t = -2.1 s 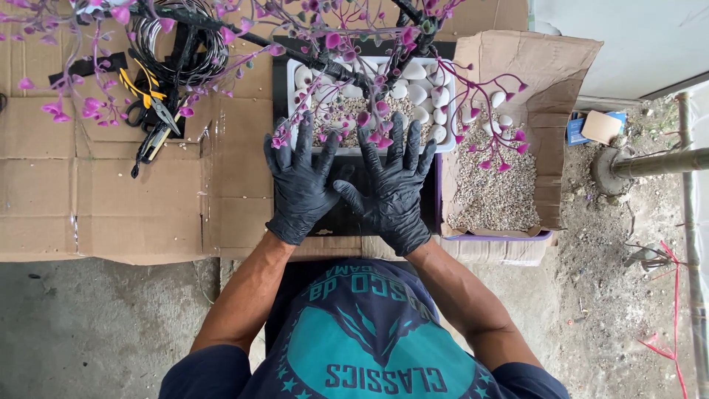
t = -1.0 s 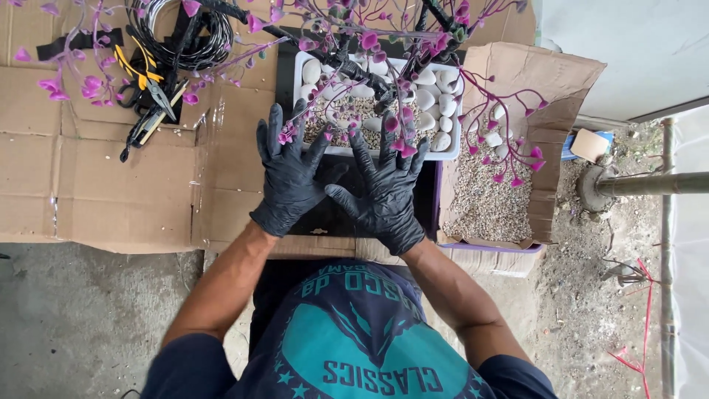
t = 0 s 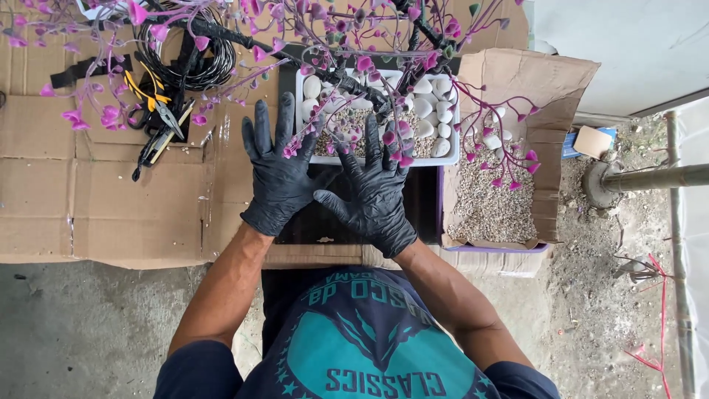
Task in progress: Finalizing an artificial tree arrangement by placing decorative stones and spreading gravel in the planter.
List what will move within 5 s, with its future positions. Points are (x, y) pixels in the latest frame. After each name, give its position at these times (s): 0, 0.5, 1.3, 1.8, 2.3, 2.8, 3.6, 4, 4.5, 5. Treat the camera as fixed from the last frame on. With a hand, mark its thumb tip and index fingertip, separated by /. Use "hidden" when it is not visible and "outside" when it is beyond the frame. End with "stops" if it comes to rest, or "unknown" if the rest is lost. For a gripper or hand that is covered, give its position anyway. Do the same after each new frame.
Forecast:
left hand: (343, 166)/(324, 115) (344, 167)/(326, 117) (335, 170)/(301, 123) (323, 166)/(303, 123) (318, 157)/(301, 115) (328, 167)/(310, 125) (335, 175)/(316, 122) (349, 175)/(326, 125) (358, 186)/(341, 142) (361, 189)/(353, 152)
right hand: (314, 192)/(334, 137) (331, 196)/(359, 140) (293, 198)/(315, 141) (296, 180)/(322, 130) (291, 174)/(316, 122) (292, 174)/(319, 120) (305, 186)/(330, 130) (308, 203)/(332, 148) (328, 193)/(355, 148) (336, 192)/(366, 142)

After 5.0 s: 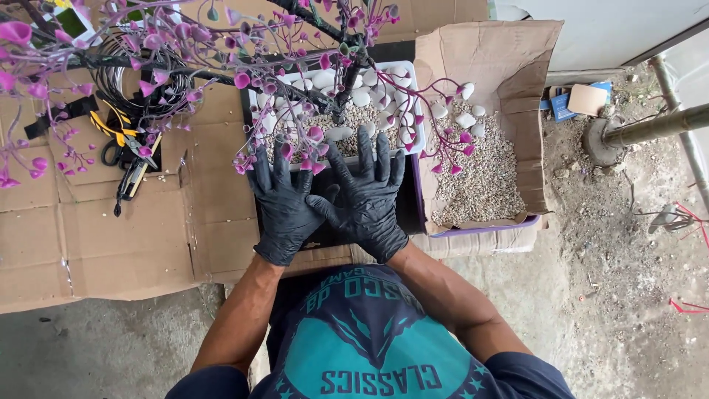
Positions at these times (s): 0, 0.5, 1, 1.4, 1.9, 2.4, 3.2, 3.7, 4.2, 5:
left hand: (333, 189)/(316, 154) (330, 186)/(310, 146) (339, 163)/(339, 140) (349, 182)/(347, 140) (349, 183)/(351, 139) (355, 179)/(365, 139) (372, 177)/(384, 137) (378, 175)/(386, 132) (384, 175)/(385, 137) (313, 217)/(291, 196)
right hand: (306, 197)/(326, 142) (300, 201)/(320, 145) (317, 199)/(339, 143) (324, 200)/(352, 141) (337, 193)/(367, 133) (347, 190)/(378, 136) (360, 182)/(397, 127) (363, 179)/(398, 128) (364, 179)/(397, 127) (345, 164)/(361, 107)

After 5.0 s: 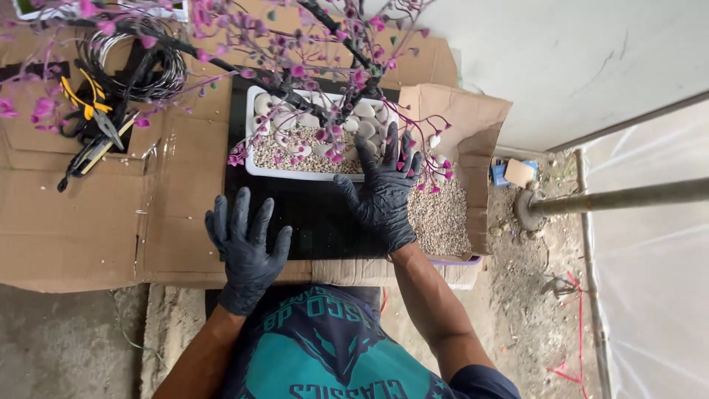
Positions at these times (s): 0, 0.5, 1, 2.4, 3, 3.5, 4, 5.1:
left hand: (290, 225)/(275, 199) (312, 189)/(302, 161) (298, 152)/(295, 150) (341, 156)/(318, 125) (323, 187)/(314, 138) (331, 171)/(309, 123) (332, 178)/(323, 117) (296, 186)/(298, 148)
right hand: (332, 179)/(356, 132) (327, 175)/(344, 139) (334, 161)/(335, 152) (323, 180)/(339, 128) (326, 177)/(350, 123) (327, 186)/(350, 127) (318, 193)/(343, 128) (314, 189)/(336, 127)

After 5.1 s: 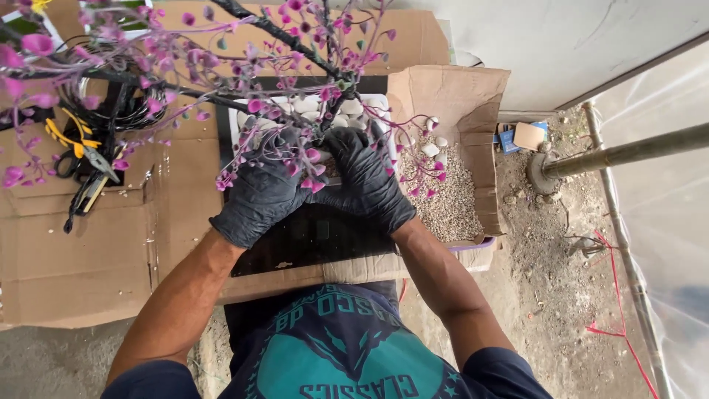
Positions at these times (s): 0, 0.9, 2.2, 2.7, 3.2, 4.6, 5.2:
left hand: (293, 197)/(289, 158) (288, 207)/(279, 170) (284, 205)/(270, 166) (283, 206)/(268, 168) (320, 191)/(303, 145) (318, 197)/(292, 138) (316, 195)/(297, 152)
right hand: (309, 200)/(322, 134) (312, 206)/(325, 154) (306, 199)/(321, 136) (303, 198)/(322, 141) stops

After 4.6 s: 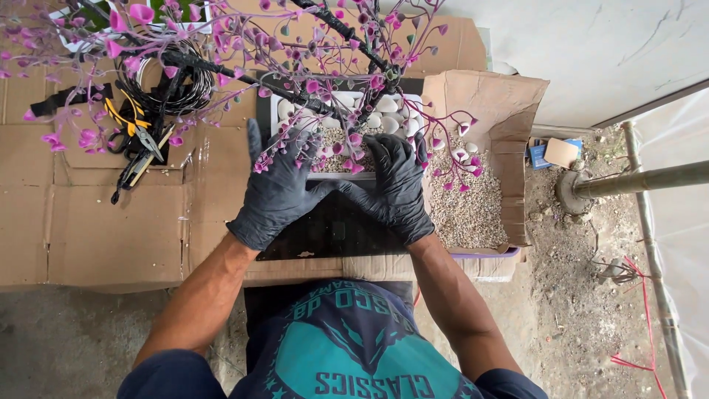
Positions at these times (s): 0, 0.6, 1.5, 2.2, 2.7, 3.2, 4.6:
left hand: (347, 189)/(327, 129) (344, 187)/(331, 143) (358, 179)/(343, 130) (343, 180)/(328, 135) (341, 189)/(322, 142) (312, 186)/(278, 144) (279, 147)/(265, 132)
right hand: (334, 186)/(362, 133) (334, 189)/(359, 135) (331, 177)/(356, 123) (337, 182)/(357, 128) (342, 191)/(359, 139) (363, 205)/(385, 166) (424, 153)/(428, 141)

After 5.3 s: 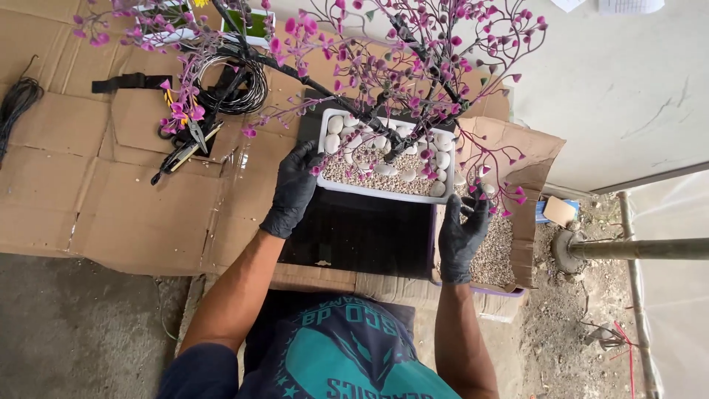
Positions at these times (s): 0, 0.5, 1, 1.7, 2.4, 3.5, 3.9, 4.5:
left hand: (326, 153)/(321, 138) (323, 166)/(310, 143) (368, 206)/(363, 175) (379, 190)/(387, 168) (386, 210)/(391, 172) (377, 205)/(375, 142) (365, 185)/(354, 137) (367, 214)/(350, 140)
right hand: (453, 194)/(475, 181) (415, 218)/(451, 194) (370, 218)/(408, 171) (354, 217)/(377, 171) (371, 216)/(407, 173) (378, 201)/(402, 145) (384, 186)/(409, 129) (393, 212)/(441, 156)

